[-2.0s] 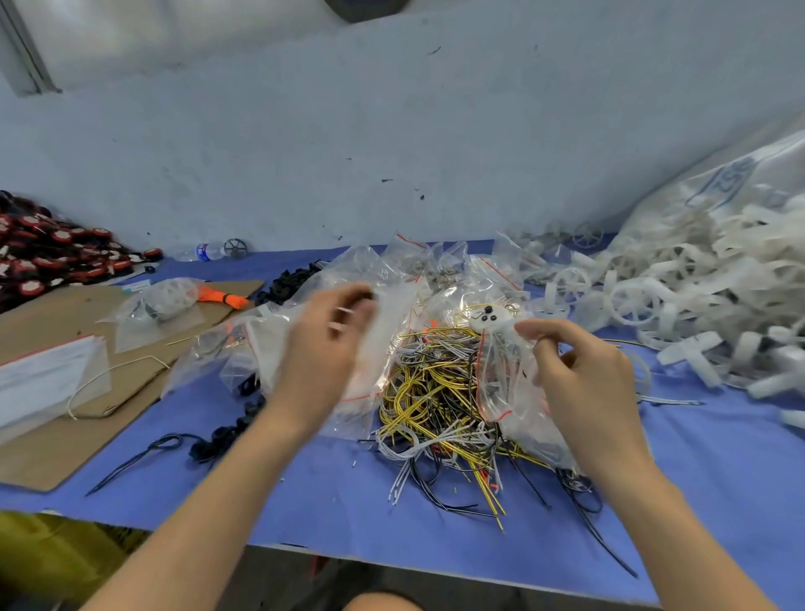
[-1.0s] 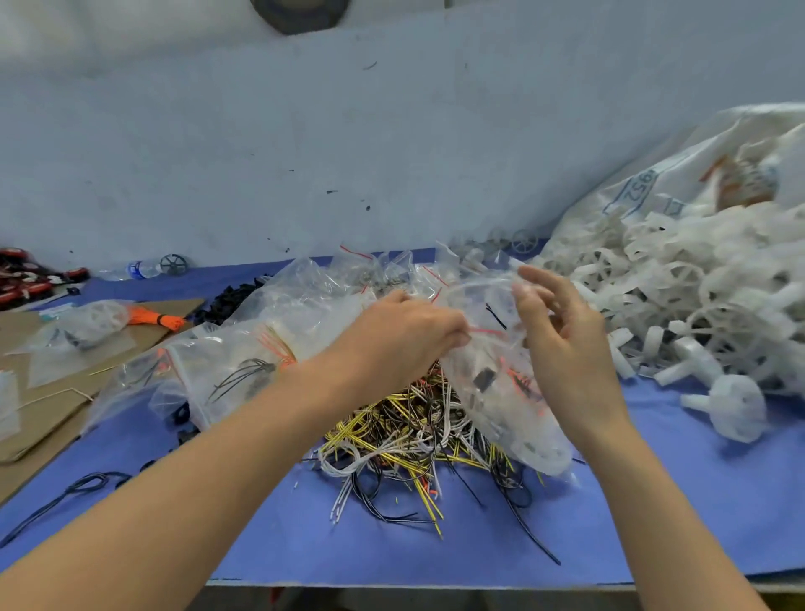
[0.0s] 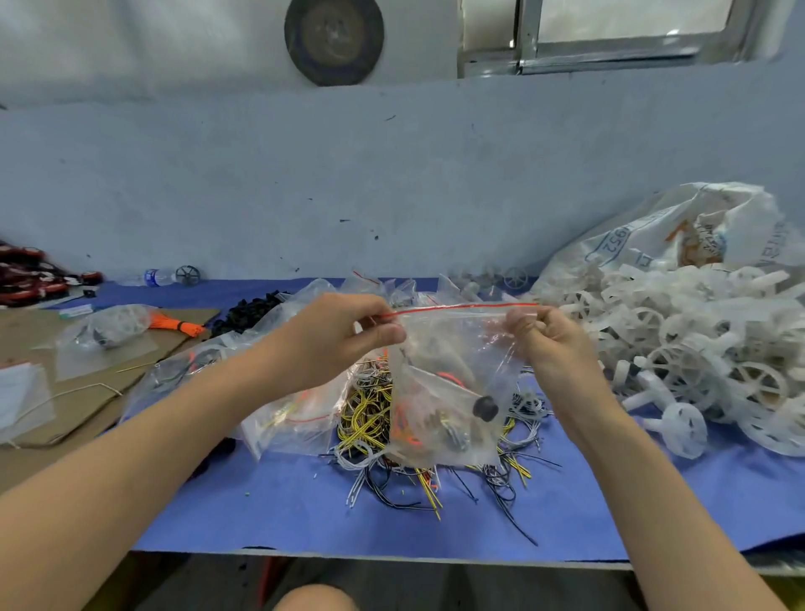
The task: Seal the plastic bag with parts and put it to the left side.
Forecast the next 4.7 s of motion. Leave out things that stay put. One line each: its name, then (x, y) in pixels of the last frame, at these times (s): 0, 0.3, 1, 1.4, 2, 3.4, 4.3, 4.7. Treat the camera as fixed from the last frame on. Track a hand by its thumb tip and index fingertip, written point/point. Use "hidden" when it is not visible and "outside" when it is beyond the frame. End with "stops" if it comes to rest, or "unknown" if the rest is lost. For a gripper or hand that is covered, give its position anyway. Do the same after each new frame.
clear zip bag of parts with a black ring: (450, 388) (426, 409) (396, 426) (392, 427) (389, 427) (395, 428) stops
left hand: (403, 332)/(397, 337) (376, 346)/(374, 349) (337, 359)/(335, 362) (333, 360)/(328, 363) (412, 353)/(410, 351) (411, 338)/(402, 353) stops
right hand: (511, 309)/(501, 314) (494, 323)/(476, 341) (451, 342)/(439, 352) (432, 347)/(422, 360) (426, 352)/(416, 362) (418, 347)/(412, 355) stops

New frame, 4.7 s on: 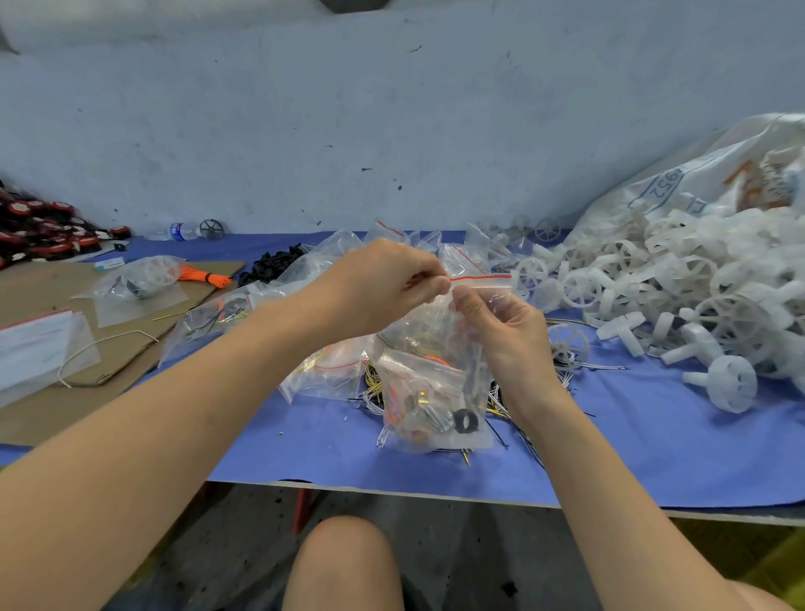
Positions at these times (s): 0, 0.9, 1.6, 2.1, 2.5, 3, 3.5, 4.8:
clear zip bag of parts with a black ring: (435, 368) (441, 371) (447, 371) (450, 371) (453, 367) (456, 366) (460, 371) (166, 264)
left hand: (445, 277)/(439, 291) (448, 283)/(437, 289) (429, 284)/(424, 289) (413, 284)/(407, 294) (400, 279)/(392, 288) (414, 280)/(404, 289) (467, 285)/(450, 292) (132, 224)/(128, 244)
right hand: (457, 286)/(453, 295) (450, 288)/(438, 293) (458, 289)/(451, 295) (469, 284)/(461, 294) (481, 282)/(471, 295) (504, 272)/(498, 293) (505, 273)/(505, 291) (297, 304)/(308, 291)

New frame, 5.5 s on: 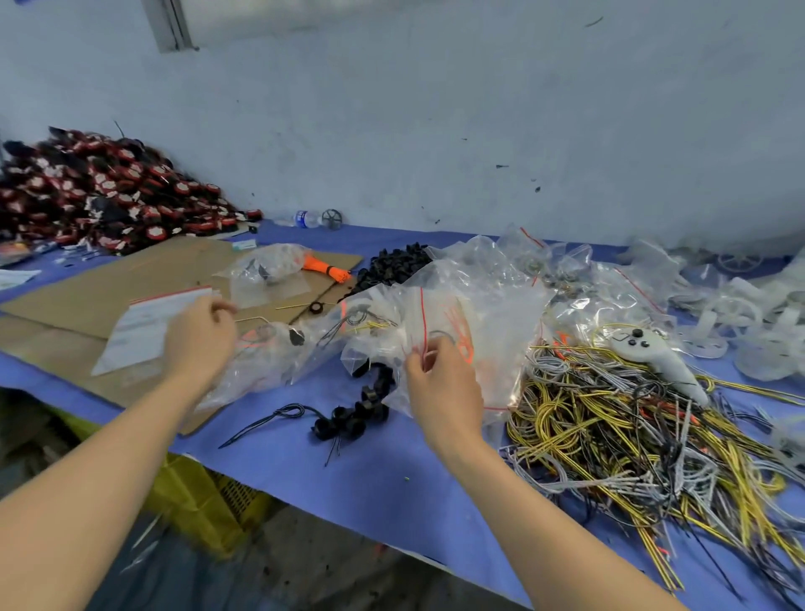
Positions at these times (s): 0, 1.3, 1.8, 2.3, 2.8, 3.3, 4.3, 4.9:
clear zip bag with orange, yellow and black wires: (459, 334) (300, 336) (370, 342) stops
clear zip bag with red strip: hidden hidden hidden hidden (463, 352) (500, 302) (637, 321) (666, 326)
left hand: (221, 311)/(239, 310) (272, 286)/(230, 282) (661, 383)/(679, 373) (550, 343)/(564, 332) (464, 411)/(475, 388) (494, 292)/(506, 304) (728, 353)/(725, 366) (719, 334)/(713, 355)
right hand: (415, 351)/(416, 358) (596, 366)/(585, 340) (658, 416)/(658, 383) (725, 403)/(710, 378) (679, 393)/(665, 366) (678, 382)/(663, 354) (709, 381)/(700, 354) (766, 368)/(758, 369)

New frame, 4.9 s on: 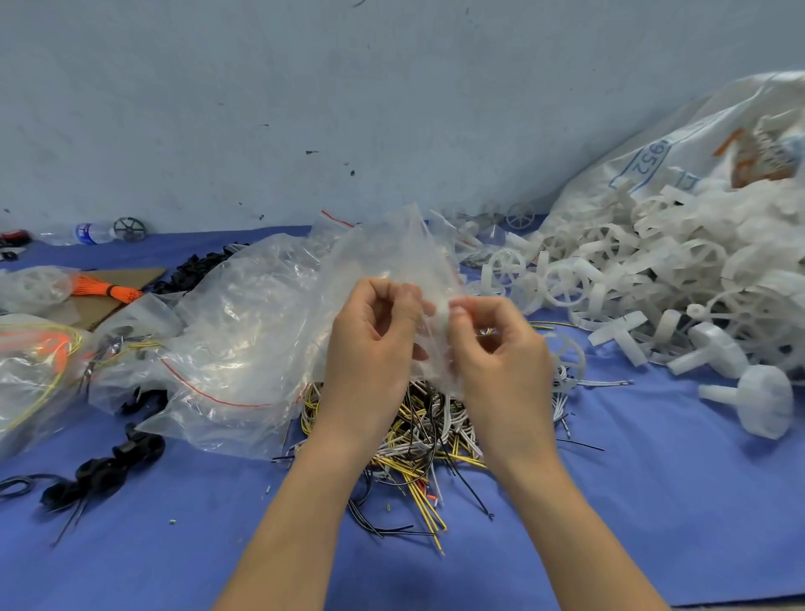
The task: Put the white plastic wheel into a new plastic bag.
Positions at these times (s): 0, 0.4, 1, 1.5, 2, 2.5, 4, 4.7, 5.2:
clear zip bag with red strip: (390, 283) (561, 248) (575, 395) (610, 407) (609, 399) (700, 322) (594, 358) (654, 342) (666, 353)
white plastic wheel: (619, 334) (619, 334) (619, 334) (619, 334) (619, 334) hidden (559, 376) (664, 391) (680, 407)
left hand: (412, 282)/(416, 303) (523, 280)/(517, 269) (469, 360)/(466, 357) (411, 331)/(408, 324) (421, 333)/(428, 323) (594, 331)/(591, 310) (549, 333)/(556, 316) (568, 249)/(576, 267) (558, 360)/(548, 362)
right hand: (455, 305)/(449, 307) (560, 281)/(575, 266) (582, 342)/(564, 335) (547, 353)/(541, 351) (571, 341)/(559, 339) (789, 284)/(768, 285) (569, 310)/(542, 305) (734, 280)/(685, 303) (736, 284)/(691, 289)

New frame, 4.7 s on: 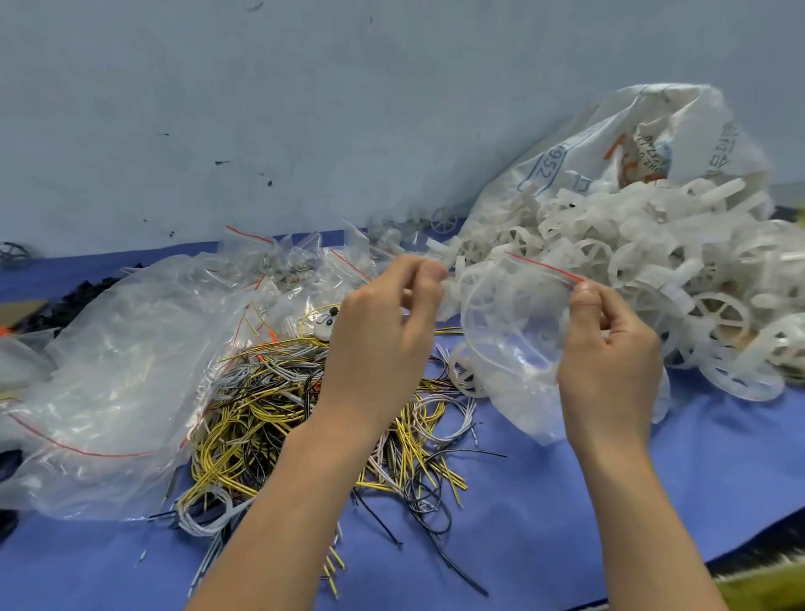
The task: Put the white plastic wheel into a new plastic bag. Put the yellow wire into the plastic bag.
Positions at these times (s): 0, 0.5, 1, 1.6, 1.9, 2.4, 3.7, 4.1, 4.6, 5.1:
clear zip bag with red strip: (535, 346) (549, 356) (528, 374) (504, 355) (502, 356) (458, 384) (452, 381) (456, 380) (463, 387) (467, 391)
white plastic wheel: (541, 397) (555, 411) (531, 419) hidden hidden hidden hidden hidden hidden hidden
white plastic wheel: (468, 370) (474, 361) (475, 299) (496, 345) hidden hidden hidden hidden hidden hidden
light grey wire: hidden hidden hidden hidden hidden hidden (277, 309) (314, 272) (444, 359) (459, 382)
left hand: (433, 264)/(448, 280) (465, 367)/(455, 371) (468, 318)/(456, 323) (483, 375)/(514, 339) (509, 375)/(517, 359) (372, 381)/(382, 370) (277, 296)/(273, 299) (281, 297)/(298, 309) (423, 358)/(431, 371) (431, 353)/(439, 381)
right hand: (592, 283)/(556, 308) (596, 287)/(562, 293) (553, 295)/(521, 311) (524, 301)/(495, 296) (537, 295)/(508, 286) (475, 312)/(457, 315) (470, 317)/(450, 318) (477, 316)/(457, 316) (472, 321)/(452, 317) (462, 335)/(441, 331)

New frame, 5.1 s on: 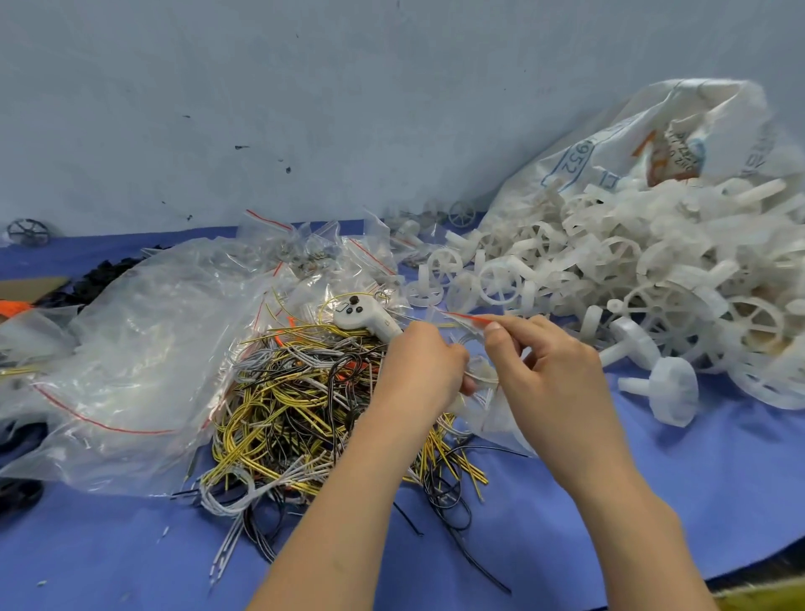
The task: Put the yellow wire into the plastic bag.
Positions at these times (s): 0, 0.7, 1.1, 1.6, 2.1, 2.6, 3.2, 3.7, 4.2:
clear zip bag with red strip: (497, 384) (496, 385) (497, 379) (469, 390) (463, 387) (461, 388) (464, 387) (494, 401) (500, 398)
light grey wire: (484, 375) (494, 370) (500, 366) (465, 382) (469, 378) (468, 379) (470, 380) hidden hidden
black wire: hidden hidden hidden hidden (339, 382) (349, 378) (334, 308) (505, 400) hidden
left hand: (456, 345)/(463, 374) (476, 360)/(477, 390) (408, 305)/(416, 321) (309, 351)/(320, 347) (305, 347)/(314, 353) (352, 356)/(337, 353) (338, 302)/(350, 299) (490, 347)/(489, 342) (497, 358)/(503, 340)
right hand: (494, 327)/(471, 322) (500, 321)/(478, 314) (538, 318)/(513, 322) (475, 329)/(453, 335) (478, 330)/(455, 333) (480, 328)/(458, 331) (484, 328)/(463, 328) (493, 335)/(465, 332) (497, 339)/(471, 329)

